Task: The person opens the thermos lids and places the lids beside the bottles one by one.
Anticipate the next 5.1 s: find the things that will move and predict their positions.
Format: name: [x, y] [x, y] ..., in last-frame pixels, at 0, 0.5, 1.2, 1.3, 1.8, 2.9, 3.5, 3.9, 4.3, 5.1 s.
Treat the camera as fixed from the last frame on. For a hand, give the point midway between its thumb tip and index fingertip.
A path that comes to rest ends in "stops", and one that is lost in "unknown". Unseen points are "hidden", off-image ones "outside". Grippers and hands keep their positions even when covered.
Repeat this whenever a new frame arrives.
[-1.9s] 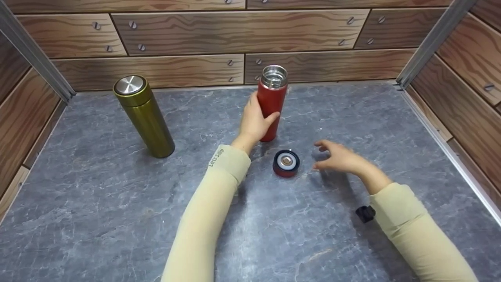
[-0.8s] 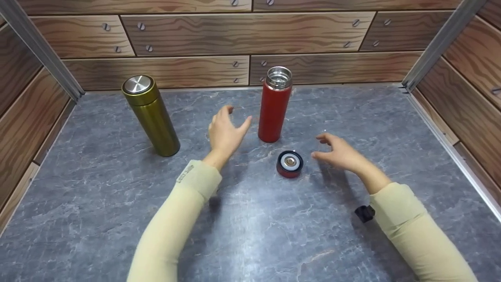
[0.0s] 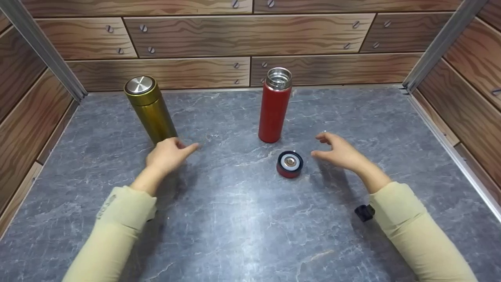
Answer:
gold thermos bottle: [158, 125] [158, 125] [157, 122] [158, 122] [161, 123] [198, 126] [213, 132] [220, 136] [226, 136] [232, 139]
gold thermos lid: [142, 90] [142, 90] [142, 90] [142, 90] [154, 91] [224, 103] [247, 114] [257, 122] [265, 123] [273, 128]
left hand: [201, 153] [166, 141] [168, 125] [168, 125] [174, 123] [210, 132] [224, 138] [232, 141] [237, 142] [243, 145]

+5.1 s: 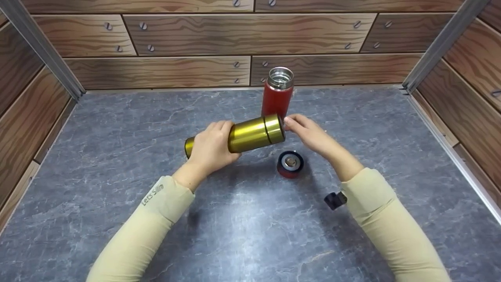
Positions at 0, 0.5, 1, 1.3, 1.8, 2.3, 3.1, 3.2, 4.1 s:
right hand: [291, 125] [285, 128] [284, 129] stops

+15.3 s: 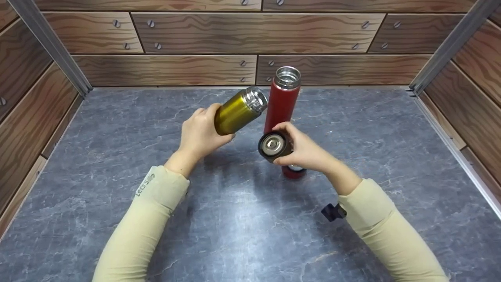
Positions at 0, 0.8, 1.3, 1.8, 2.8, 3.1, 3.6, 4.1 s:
gold thermos bottle: [227, 120] [227, 114] [224, 114] [224, 113] [222, 111] [222, 111] [230, 108] [235, 107]
gold thermos lid: [275, 146] [253, 158] [244, 160] [242, 164] [242, 168] stops
left hand: [236, 126] [235, 122] [233, 121] [232, 120] [231, 119] [230, 118] [239, 112] [244, 110]
right hand: [280, 151] [260, 163] [253, 165] [250, 170] [251, 173] [252, 168] [275, 150] [287, 147]

